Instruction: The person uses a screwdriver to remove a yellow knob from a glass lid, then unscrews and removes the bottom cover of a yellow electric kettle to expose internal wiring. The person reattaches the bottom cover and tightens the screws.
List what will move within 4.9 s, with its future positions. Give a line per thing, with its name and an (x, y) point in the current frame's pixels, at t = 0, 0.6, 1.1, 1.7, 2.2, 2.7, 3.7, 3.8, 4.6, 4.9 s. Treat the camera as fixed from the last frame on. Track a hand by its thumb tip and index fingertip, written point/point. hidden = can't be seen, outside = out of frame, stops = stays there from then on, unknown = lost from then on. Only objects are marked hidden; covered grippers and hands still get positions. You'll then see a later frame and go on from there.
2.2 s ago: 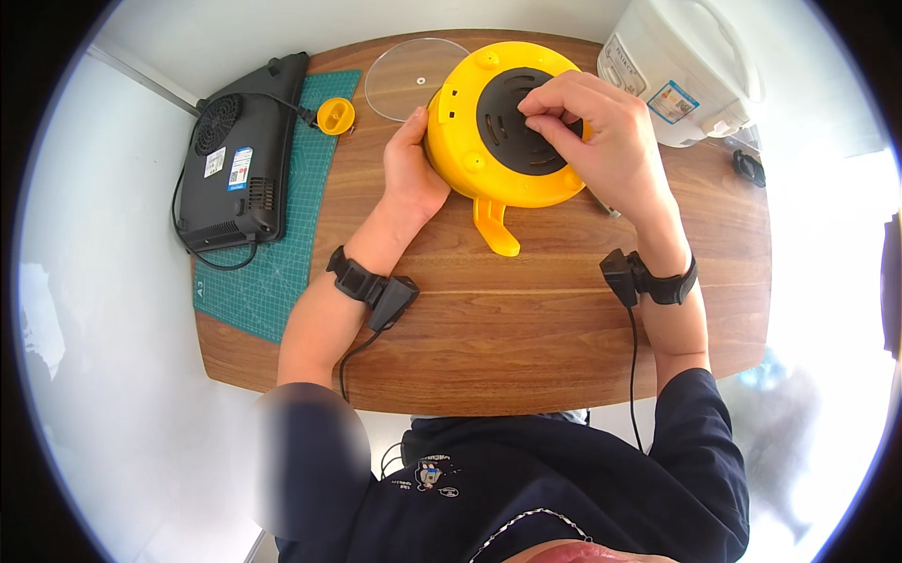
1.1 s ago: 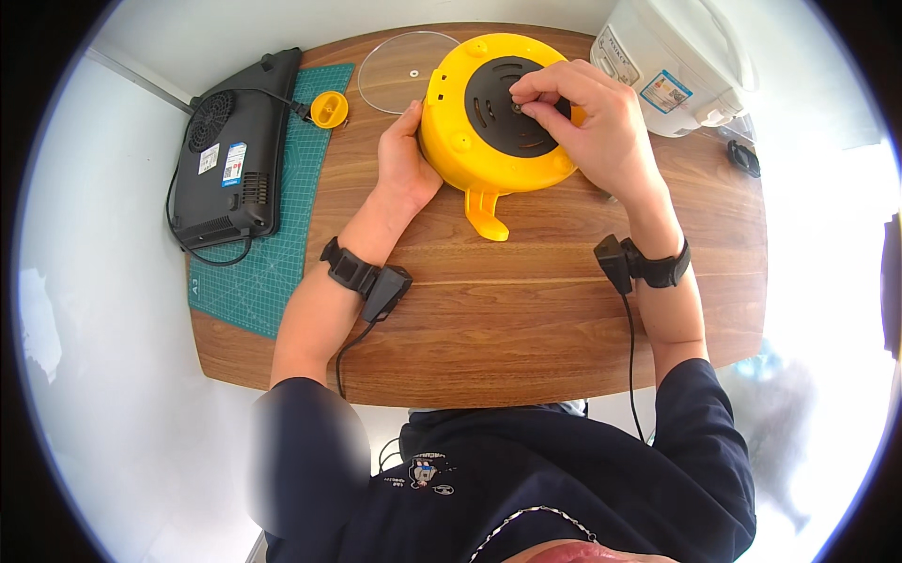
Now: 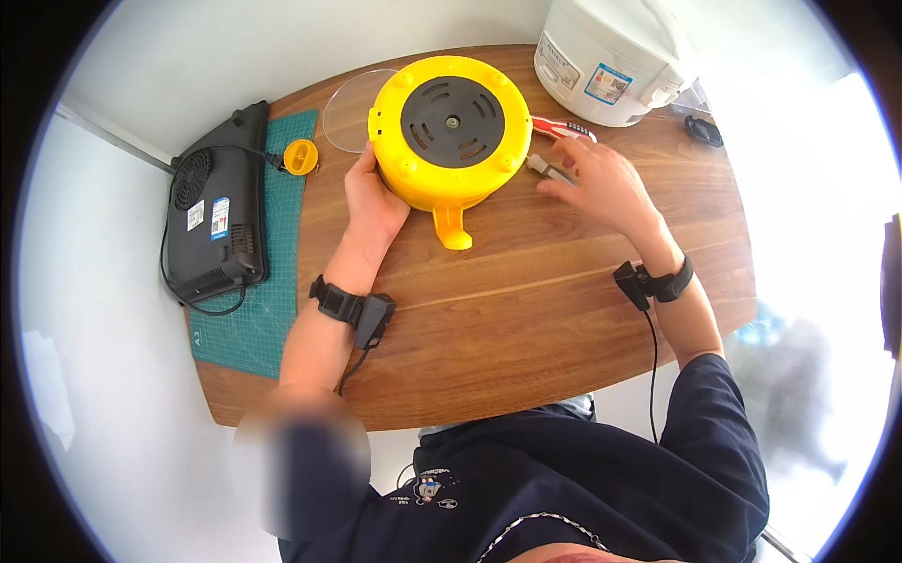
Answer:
stars-and-stripes screwdriver: (555, 128) (559, 114) outside (522, 42) (492, 53) (498, 50) (495, 38) (506, 41) (479, 64) (479, 61)
right hand: (552, 179)/(565, 150) (579, 125)/(581, 96) outside (570, 59)/outside (551, 46)/outside outside (551, 48)/outside (532, 38)/outside (514, 43)/outside (519, 54)/outside

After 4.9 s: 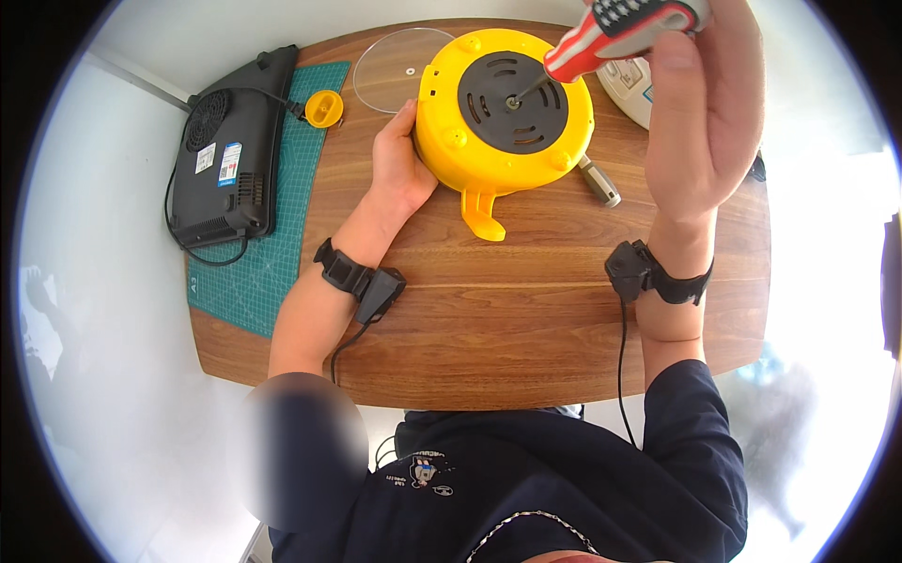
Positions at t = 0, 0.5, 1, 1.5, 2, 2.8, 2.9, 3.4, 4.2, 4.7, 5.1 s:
yellow electric kettle: (503, 111) (504, 115) (505, 115) (503, 114) (511, 112) (502, 117) (508, 115) (456, 72) (386, 49) stops
stars-and-stripes screwdriver: (592, 44) (609, 50) (601, 48) (600, 50) (607, 58) (581, 46) (595, 45) (666, 55) (573, 22) stops
small metal screw: (513, 101) (513, 105) (514, 105) (512, 105) (522, 102) (510, 111) (518, 108) (485, 59) (430, 37) stops
left hand: (412, 101)/(440, 93) (413, 102)/(442, 90) (412, 102)/(441, 90) (412, 103)/(441, 92) (416, 100)/(447, 90) (414, 107)/(441, 93) (413, 104)/(442, 93) (332, 68)/(358, 43) (273, 66)/(294, 43) stops

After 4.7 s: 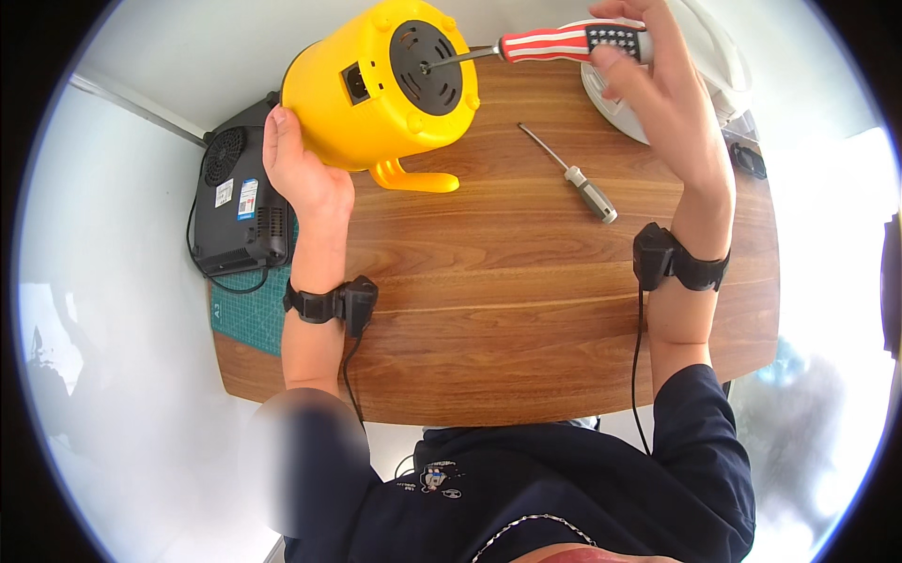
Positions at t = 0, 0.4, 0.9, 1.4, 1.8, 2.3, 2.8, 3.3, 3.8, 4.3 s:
stars-and-stripes screwdriver: (545, 45) (552, 47) (547, 49) (548, 51) (563, 51) (547, 50) (543, 49) (545, 55) (553, 52) (556, 52)
small metal screw: (424, 68) (428, 69) (427, 70) (431, 72) (444, 70) (429, 74) (430, 78) (431, 76) stops
right hand: (605, 31)/outside (600, 28)/outside (608, 22)/outside (598, 33)/outside (617, 29)/outside (604, 19)/outside (604, 23)/(598, 13) (614, 26)/(616, 1) stops

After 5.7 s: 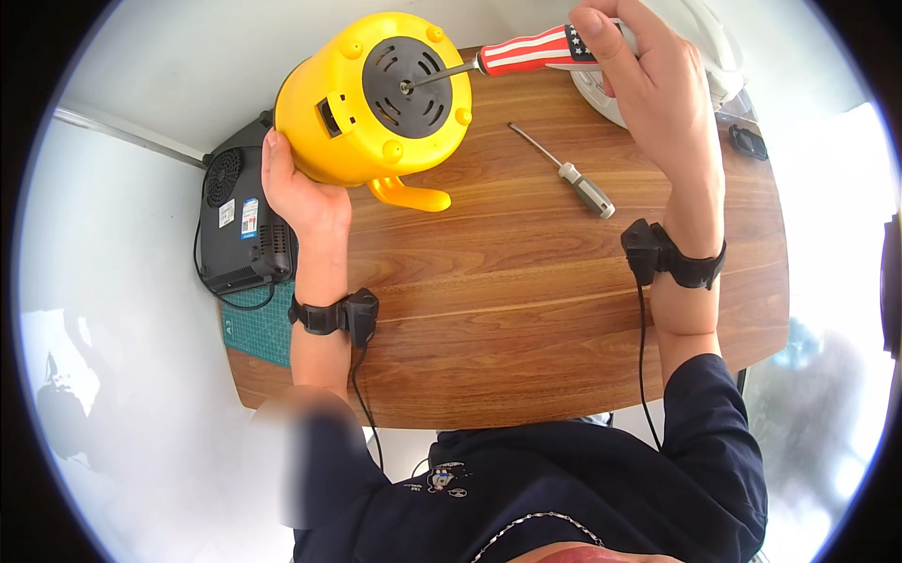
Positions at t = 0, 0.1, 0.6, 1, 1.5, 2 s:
yellow electric kettle: (374, 100) (371, 101) (358, 99) (359, 101) (338, 105) (332, 107)
stars-and-stripes screwdriver: (524, 53) (519, 48) (519, 57) (524, 59) (498, 76) (494, 67)
small metal screw: (406, 87) (403, 87) (390, 84) (390, 85) (382, 94) (374, 92)
left hand: (276, 131)/(291, 111) (272, 132)/(287, 112) (258, 138)/(272, 118) (258, 136)/(272, 116) (245, 133)/(271, 122) (238, 138)/(267, 129)
right hand: (577, 18)/(590, 8) (573, 25)/(584, 14) (557, 45)/(576, 6) (575, 39)/(576, 26) (534, 85)/(561, 61) (543, 74)/(551, 41)

